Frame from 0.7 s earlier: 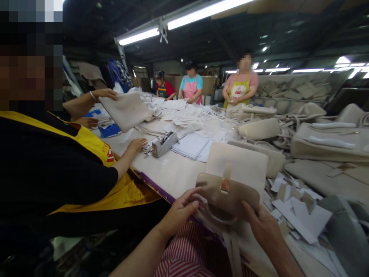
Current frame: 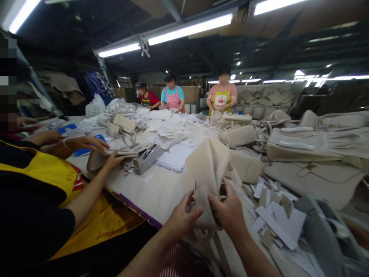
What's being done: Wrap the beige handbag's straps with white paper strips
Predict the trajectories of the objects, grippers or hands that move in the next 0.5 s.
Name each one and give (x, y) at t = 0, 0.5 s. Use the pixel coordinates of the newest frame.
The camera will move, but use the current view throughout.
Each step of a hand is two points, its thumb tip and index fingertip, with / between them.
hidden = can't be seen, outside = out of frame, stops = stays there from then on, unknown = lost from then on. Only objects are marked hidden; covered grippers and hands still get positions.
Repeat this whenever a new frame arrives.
beige handbag with straps: (208, 182) (179, 177)
left hand: (201, 208)/(194, 190) (168, 180)/(169, 177)
right hand: (212, 194)/(220, 179) (166, 217)/(161, 198)

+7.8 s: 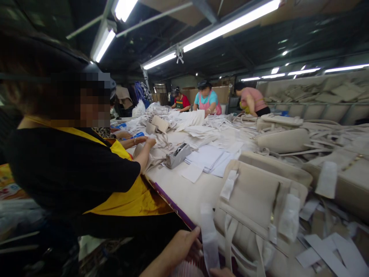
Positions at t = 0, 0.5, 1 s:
white paper strip: (209, 237) (199, 238) (191, 235)
left hand: (200, 223)/(203, 245) (200, 205)/(202, 211) (192, 231)/(186, 240)

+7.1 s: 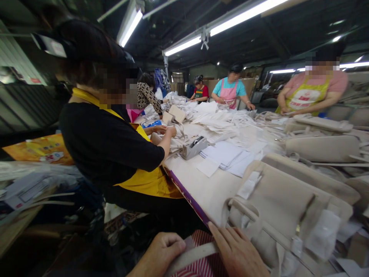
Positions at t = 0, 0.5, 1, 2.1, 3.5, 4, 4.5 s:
beige handbag with straps: (287, 219) (286, 218) (268, 213) (280, 216) (289, 214) (288, 217) (291, 218)
white paper strip: (184, 250) (167, 255) (149, 264) outside (237, 242) (240, 243) (251, 226)
left hand: (189, 243)/(186, 257) (170, 249)/(165, 265) (153, 251)/(151, 269) (125, 265)/outside (229, 234)/(227, 246) (229, 238)/(229, 248) (245, 223)/(243, 232)
right hand: (224, 241)/(210, 226) (202, 236)/(192, 222) (186, 227)/(179, 213) (182, 261)/(173, 242) (260, 247)/(247, 222) (254, 244)/(243, 235) (271, 230)/(259, 218)

